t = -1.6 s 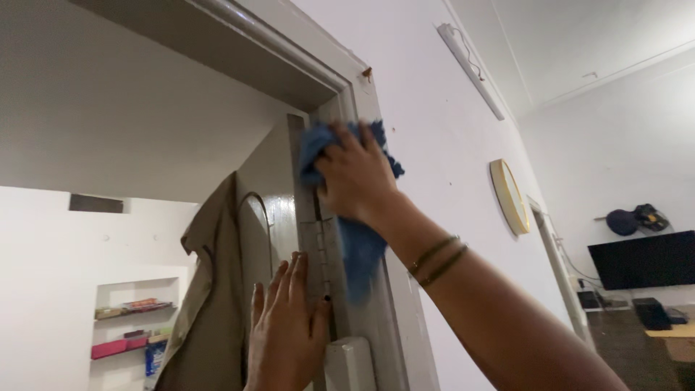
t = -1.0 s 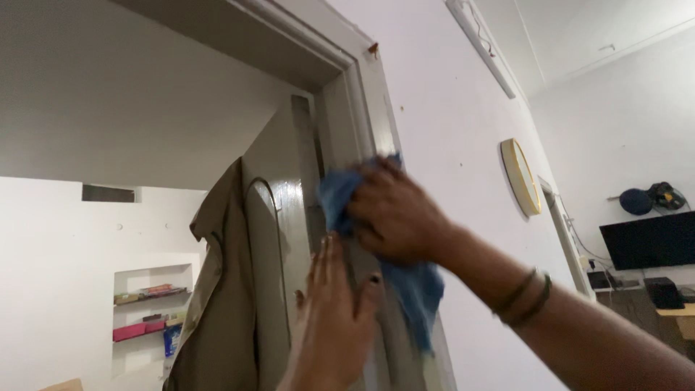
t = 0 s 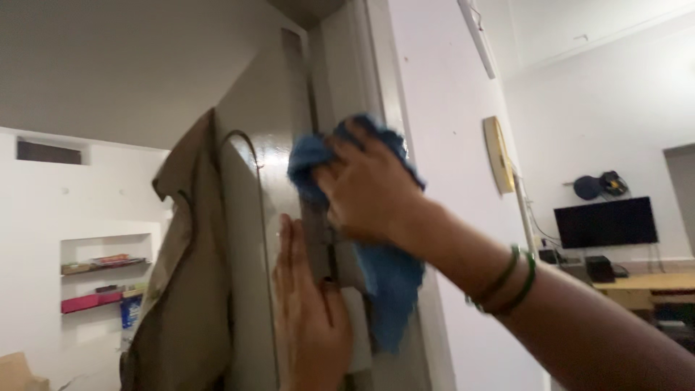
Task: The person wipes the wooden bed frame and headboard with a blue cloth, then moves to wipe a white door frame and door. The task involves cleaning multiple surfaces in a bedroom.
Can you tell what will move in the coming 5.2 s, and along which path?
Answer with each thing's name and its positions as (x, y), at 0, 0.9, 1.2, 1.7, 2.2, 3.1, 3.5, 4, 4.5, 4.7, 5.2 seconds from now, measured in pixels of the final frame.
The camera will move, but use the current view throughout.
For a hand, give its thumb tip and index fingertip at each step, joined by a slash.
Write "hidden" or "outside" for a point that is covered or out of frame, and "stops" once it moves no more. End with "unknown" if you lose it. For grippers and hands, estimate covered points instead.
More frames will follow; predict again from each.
blue cloth: (375, 223) (345, 144) (339, 163) (351, 239) (384, 390) outside outside outside (302, 390) outside (290, 383)
left hand: (322, 280)/(296, 223) (309, 276)/(317, 241) (303, 270)/(308, 250) (290, 271)/(294, 246) (285, 278)/(290, 250) (209, 327)/(258, 282) (217, 338)/(232, 294) (200, 357)/(226, 305) (155, 389)/(231, 306) outside/(251, 325) outside
right hand: (330, 207)/(326, 171) (328, 90)/(351, 52) (326, 106)/(362, 70) (330, 223)/(360, 185) outside/(380, 355) outside (253, 317)/(262, 301) (253, 331)/(245, 305) (299, 380)/(292, 378) outside (266, 332)/(259, 309)

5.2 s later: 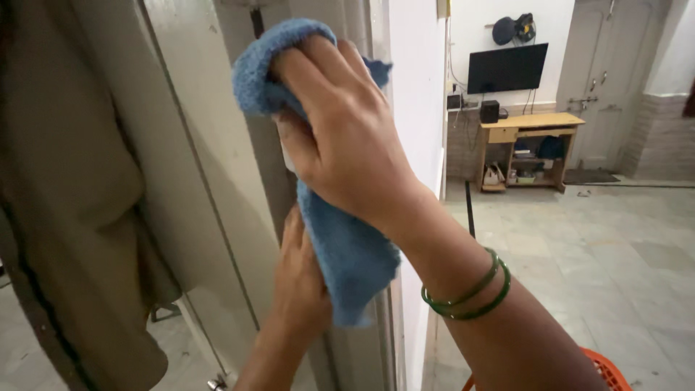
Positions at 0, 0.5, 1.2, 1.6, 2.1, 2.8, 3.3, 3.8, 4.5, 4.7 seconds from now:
blue cloth: (326, 174) (395, 185) (259, 280) (292, 206) (294, 285) (290, 321) (346, 256) (376, 292) (445, 339) (431, 366)
left hand: (344, 246)/(326, 194) (262, 232)/(262, 174) (223, 261)/(188, 199) (238, 268)/(213, 225) (255, 292)/(242, 256) (257, 291)/(249, 255) (334, 302)/(325, 275) (338, 302)/(315, 295) (394, 355)/(365, 324) (399, 362)/(372, 331)
right hand: (290, 112)/(277, 77) (397, 116)/(385, 108) (272, 263)/(259, 244) (295, 151)/(314, 94) (296, 273)/(296, 238) (286, 340)/(281, 332) (355, 212)/(388, 179) (353, 293)/(387, 275) (439, 362)/(432, 338) (438, 385)/(427, 367)

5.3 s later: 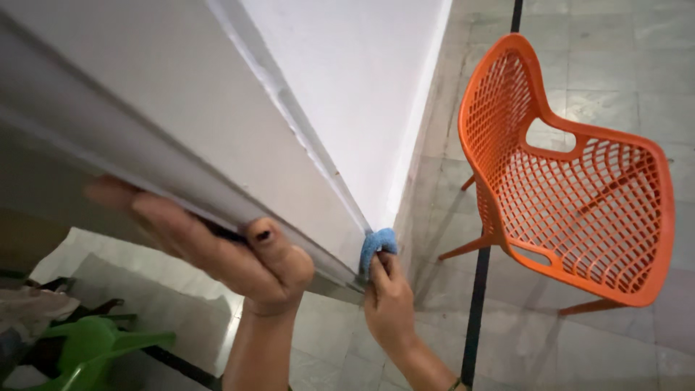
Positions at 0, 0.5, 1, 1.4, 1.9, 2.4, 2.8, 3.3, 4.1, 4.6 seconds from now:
blue cloth: (378, 250) (344, 236) (339, 225) (338, 224) (344, 221) (343, 222) (359, 224) (245, 162) (377, 242) (195, 19)
left hand: (252, 231)/(150, 211) (231, 225)/(127, 207) (218, 220)/(105, 198) (211, 223)/(97, 200) (210, 209)/(79, 191) (208, 192)/(74, 158) (198, 191)/(68, 160) (235, 240)/(125, 184) (223, 207)/(136, 159) (318, 316)/(272, 219)
right hand: (373, 281)/(369, 253) (344, 268)/(338, 235) (340, 263)/(333, 229) (338, 259)/(333, 228) (334, 248)/(330, 228) (337, 258)/(334, 235) (370, 243)/(363, 222) (224, 255)/(219, 164) (333, 287)/(365, 229) (292, 177)/(274, 33)

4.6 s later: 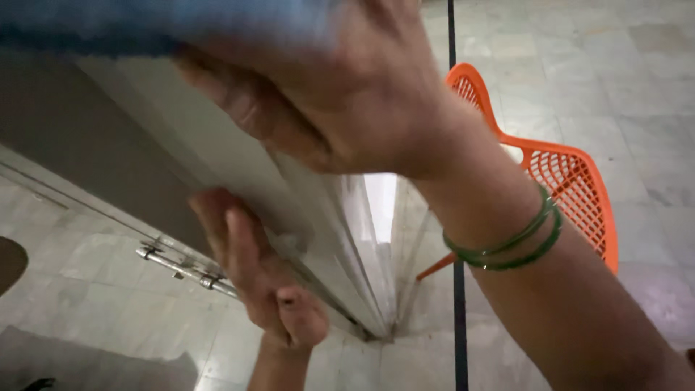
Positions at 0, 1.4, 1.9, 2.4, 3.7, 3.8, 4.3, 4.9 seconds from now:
blue cloth: (174, 24) hidden (318, 59) outside outside (321, 46) (344, 47) (466, 7)
left hand: (280, 288)/(232, 201) (350, 148)/(307, 94) (356, 130)/(298, 65) (368, 118)/(317, 52) (345, 119)/(292, 53) (346, 122)/(289, 54) (365, 127)/(310, 52) (365, 120)/(318, 52)

